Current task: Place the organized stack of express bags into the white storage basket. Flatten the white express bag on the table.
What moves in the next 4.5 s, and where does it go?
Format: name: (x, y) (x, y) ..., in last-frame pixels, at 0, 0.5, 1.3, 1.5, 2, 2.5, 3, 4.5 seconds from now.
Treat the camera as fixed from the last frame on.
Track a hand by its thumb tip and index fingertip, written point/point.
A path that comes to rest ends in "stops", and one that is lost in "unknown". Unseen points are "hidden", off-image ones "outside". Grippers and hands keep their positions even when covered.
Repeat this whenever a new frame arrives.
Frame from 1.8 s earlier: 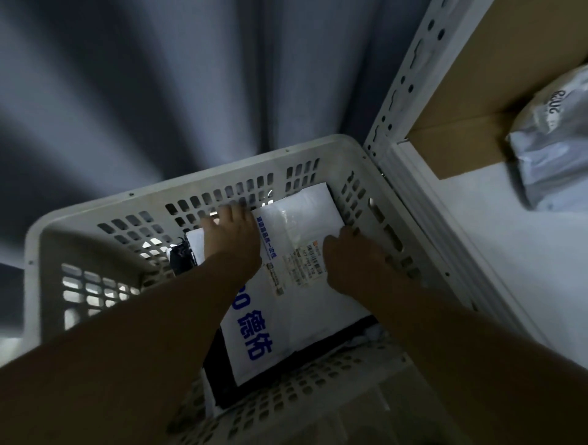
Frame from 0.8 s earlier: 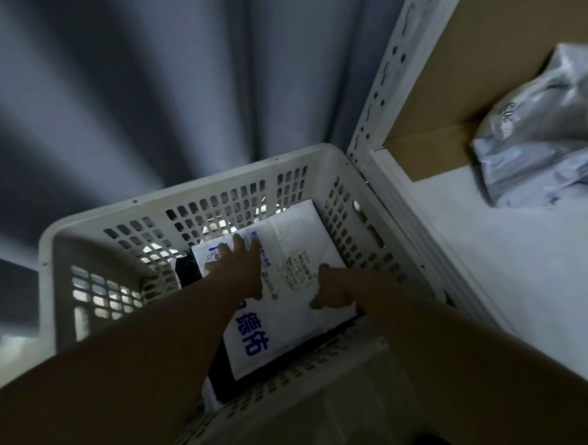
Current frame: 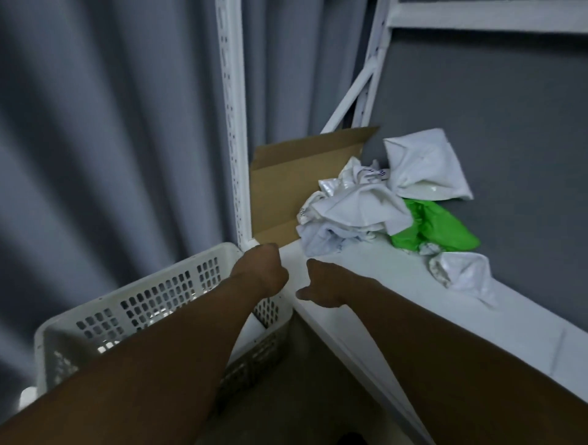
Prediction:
white express bag with round logo: (360, 207) (360, 207) (360, 207) (360, 207) (367, 202) (367, 205) (423, 254) (432, 295)
left hand: (281, 268)/(276, 257) (378, 266)/(366, 251) (357, 249)/(352, 240) (360, 231)/(355, 220) (345, 222)/(350, 217) (335, 218)/(338, 223) (417, 227)/(431, 250) (395, 250)/(391, 255)
right hand: (293, 290)/(303, 268) (389, 288)/(403, 266) (369, 265)/(380, 247) (368, 247)/(375, 228) (353, 214)/(358, 183) (382, 207)/(390, 187) (461, 262)/(449, 247) (548, 326)/(554, 324)

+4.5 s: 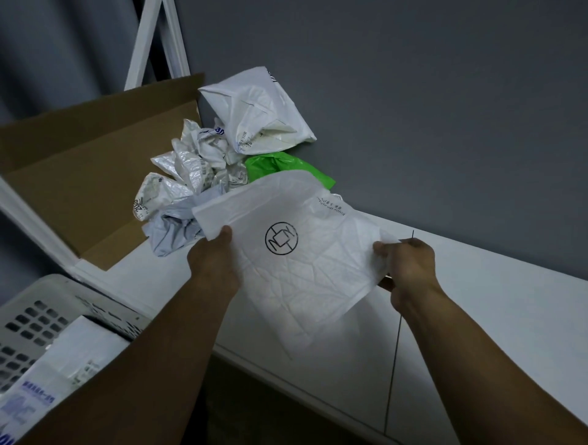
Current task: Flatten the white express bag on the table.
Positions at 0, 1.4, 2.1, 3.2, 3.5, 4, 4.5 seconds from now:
white express bag with round logo: (294, 252) (318, 308) (321, 247) (339, 332) (339, 337) (333, 337) (330, 300)
left hand: (231, 224)/(230, 230) (243, 233)/(238, 227) (264, 238)/(269, 238) (330, 312)/(326, 292) (331, 312)/(327, 290) (312, 278)/(306, 252) (237, 186)/(227, 166)
right hand: (377, 251)/(382, 247) (362, 247)/(356, 251) (385, 267)/(374, 248) (335, 310)/(346, 282) (333, 313)/(347, 285) (328, 298)/(345, 271) (271, 188)/(280, 163)

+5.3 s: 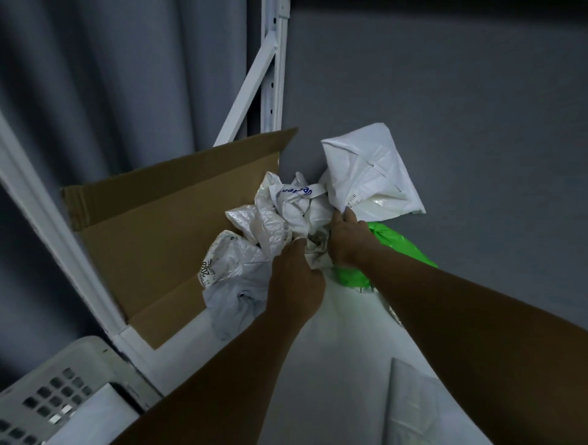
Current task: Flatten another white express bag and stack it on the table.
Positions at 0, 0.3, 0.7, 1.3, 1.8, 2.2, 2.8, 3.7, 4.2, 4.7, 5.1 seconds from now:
white express bag marked 4009: (370, 174) (405, 153) (468, 185) (441, 374) (422, 353) (426, 381) (427, 371) (461, 372) (487, 386) outside outside
left hand: (309, 264)/(303, 240) (329, 279)/(318, 248) (368, 303)/(359, 287) (403, 343)/(390, 340) (389, 325)/(376, 336) (390, 328)/(372, 347) (370, 328)/(354, 354) (408, 361)/(382, 368) (424, 361)/(399, 367) (427, 337)/(439, 354) (445, 366)/(436, 360)
right hand: (331, 239)/(335, 216) (363, 239)/(367, 197) (490, 305)/(452, 248) (559, 439)/(551, 411) (490, 393)/(485, 418) (499, 394)/(526, 438) (565, 391)/(538, 412) outside outside/(575, 385) outside/(557, 400) outside/(559, 411)

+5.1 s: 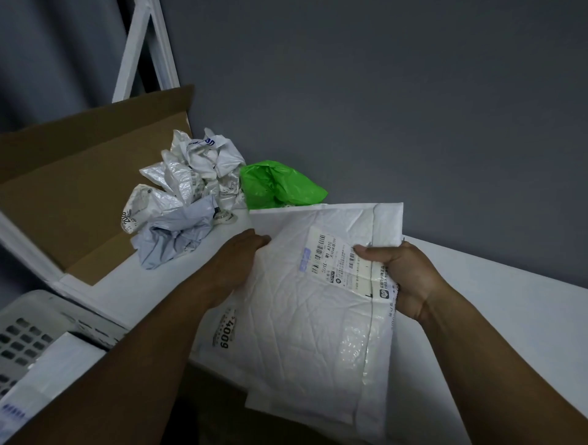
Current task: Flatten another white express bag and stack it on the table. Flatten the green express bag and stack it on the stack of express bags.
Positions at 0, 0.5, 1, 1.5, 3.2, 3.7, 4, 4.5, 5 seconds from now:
white express bag marked 4009: (308, 307) (323, 325) (323, 341) (326, 349) (322, 356) (323, 345) stops
green express bag: (278, 185) (278, 185) (278, 185) (278, 185) (278, 185) (278, 185) (267, 180) (256, 168) (272, 237)
left hand: (271, 232)/(277, 236) (276, 240)/(264, 238) (291, 283)/(280, 257) (299, 296)/(292, 272) (287, 279)/(275, 251) unknown
right hand: (354, 255)/(347, 248) (358, 254)/(362, 263) (355, 309)/(388, 302) (356, 309)/(377, 285) (302, 292)/(318, 269) (247, 219)/(250, 194) (255, 210)/(258, 197) (258, 211)/(260, 186) (288, 242)/(297, 267)

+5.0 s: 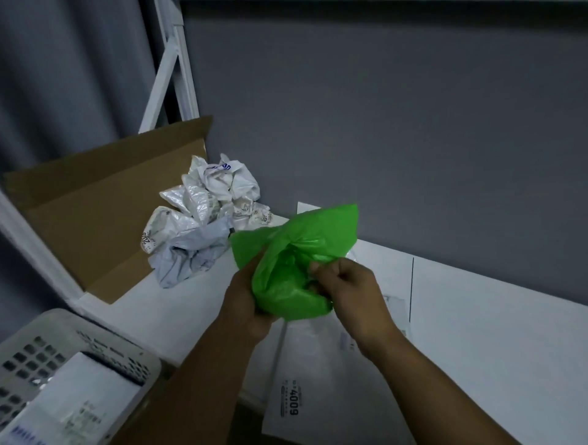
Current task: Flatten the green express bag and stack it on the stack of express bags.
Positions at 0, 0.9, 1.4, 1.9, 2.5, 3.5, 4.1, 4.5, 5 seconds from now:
green express bag: (296, 259) (302, 257) (329, 249) (336, 269) (303, 275) (323, 322) (344, 267) (350, 355) (348, 360)
left hand: (269, 251)/(287, 253) (270, 247)/(261, 245) (280, 256)/(274, 245) (255, 230)/(251, 227) (259, 241)/(258, 245) (288, 241)/(288, 255) (254, 210)/(269, 218) (298, 330)/(296, 338) (315, 282)/(310, 307)
right hand: (310, 264)/(318, 287) (382, 241)/(378, 246) (362, 270)/(363, 257) (363, 288)/(362, 269) (375, 258)/(367, 268) (362, 283)/(356, 280) (402, 270)/(400, 248) (442, 376)/(397, 369) (389, 309)/(393, 327)

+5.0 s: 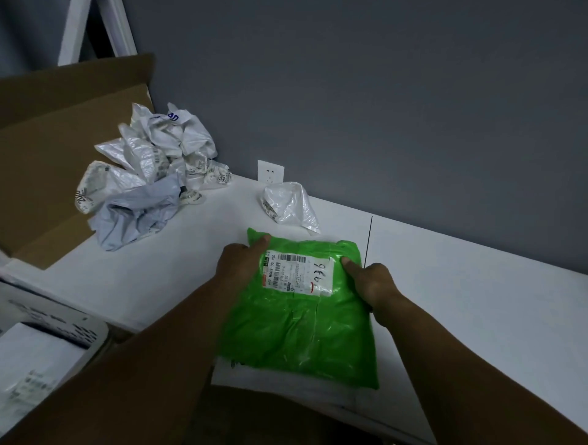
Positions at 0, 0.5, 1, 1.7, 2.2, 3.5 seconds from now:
left hand: (268, 236)/(263, 261) (261, 233)/(256, 264) (252, 230)/(255, 257) (299, 280)/(295, 255) (297, 287)/(292, 269) (295, 294)/(285, 267)
right hand: (342, 260)/(346, 277) (345, 269)/(356, 271) (358, 258)/(356, 272) (303, 280)/(314, 256) (305, 285)/(315, 262) (303, 305)/(319, 274)

